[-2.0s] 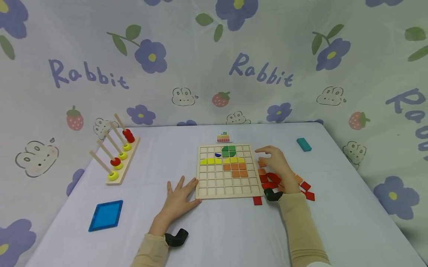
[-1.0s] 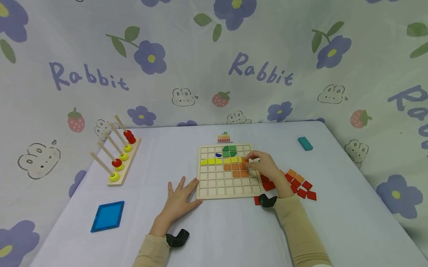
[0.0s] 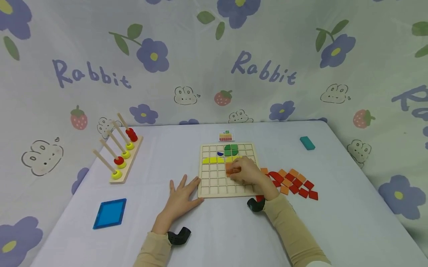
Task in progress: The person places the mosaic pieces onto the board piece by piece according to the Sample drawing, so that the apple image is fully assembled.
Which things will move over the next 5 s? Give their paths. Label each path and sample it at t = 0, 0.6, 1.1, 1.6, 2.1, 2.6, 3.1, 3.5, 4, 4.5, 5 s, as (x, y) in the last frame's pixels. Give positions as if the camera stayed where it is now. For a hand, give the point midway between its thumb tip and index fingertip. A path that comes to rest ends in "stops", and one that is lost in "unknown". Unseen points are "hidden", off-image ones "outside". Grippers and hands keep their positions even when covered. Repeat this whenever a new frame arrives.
orange square tile: (264, 171) (264, 171) (265, 171) (260, 167) (224, 167) stops
right hand: (224, 175) (256, 164) (262, 171) (255, 165) (220, 165) (215, 166) (216, 171) (223, 165) (264, 166) (298, 169) (298, 177)

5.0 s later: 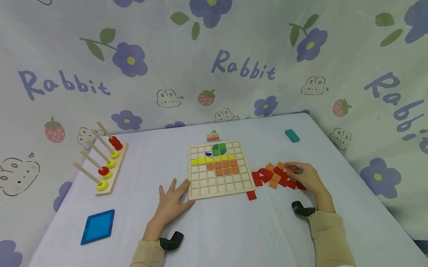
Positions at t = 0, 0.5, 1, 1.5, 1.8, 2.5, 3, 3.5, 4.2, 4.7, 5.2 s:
orange square tile: (290, 171) (287, 166) (240, 164) (217, 168) (212, 171) stops
orange square tile: (281, 166) (281, 166) (281, 166) (281, 166) (281, 166) (281, 166) (281, 166) (281, 166) (281, 166) (281, 167) (265, 161)
right hand: (285, 170) (282, 162) (238, 159) (213, 166) (208, 168) (205, 171) (206, 172) (217, 162) (279, 164) (278, 165) (263, 157)

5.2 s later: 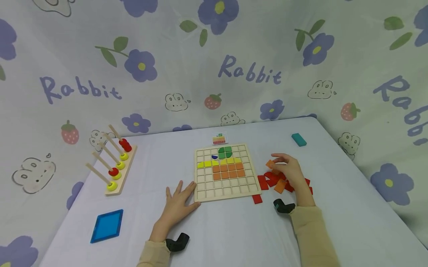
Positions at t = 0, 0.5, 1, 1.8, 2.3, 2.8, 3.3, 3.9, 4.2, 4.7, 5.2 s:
orange square tile: (271, 164) (237, 164) (211, 167) (208, 170) stops
orange square tile: (276, 171) (276, 171) (276, 171) (276, 171) (276, 171) (276, 171) (276, 171) (276, 170) (275, 170) (254, 164) (221, 168)
right hand: (269, 160) (232, 160) (206, 164) (203, 168) (203, 171) (217, 162) (259, 158) (273, 168) (271, 171) (251, 163) (218, 167)

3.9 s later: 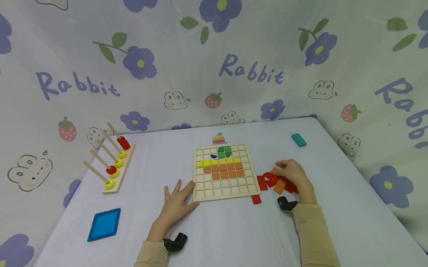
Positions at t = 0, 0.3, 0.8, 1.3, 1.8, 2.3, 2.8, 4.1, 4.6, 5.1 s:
orange square tile: (276, 171) (275, 170) (254, 164) (221, 168) (210, 175) stops
right hand: (273, 169) (271, 171) (251, 164) (217, 167) (205, 175) (203, 177) (203, 176) (281, 185) (282, 187) (278, 182)

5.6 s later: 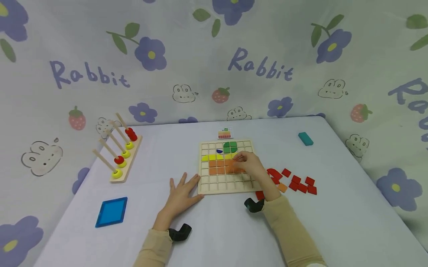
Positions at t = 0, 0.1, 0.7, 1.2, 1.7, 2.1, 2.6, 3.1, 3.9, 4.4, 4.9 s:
orange square tile: (233, 162) (225, 161) (205, 161) stops
orange square tile: (282, 188) (282, 188) (282, 188) (282, 188) (282, 188) (282, 188) (282, 188) (282, 188) (238, 168) (204, 172) (204, 172)
right hand: (230, 163) (222, 162) (200, 161) (201, 164) (204, 164) (234, 149) (276, 166) (276, 188) (230, 169) (197, 173) (197, 176)

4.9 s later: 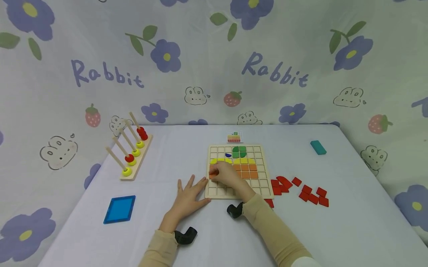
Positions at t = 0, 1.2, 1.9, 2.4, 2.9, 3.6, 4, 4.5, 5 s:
red square tile: (297, 182) (297, 182) (297, 179) (271, 166) (220, 176) (212, 182) stops
right hand: (205, 178) (221, 167) (293, 181) (266, 166) (213, 177) (207, 187) (231, 174) (304, 183) (307, 190)

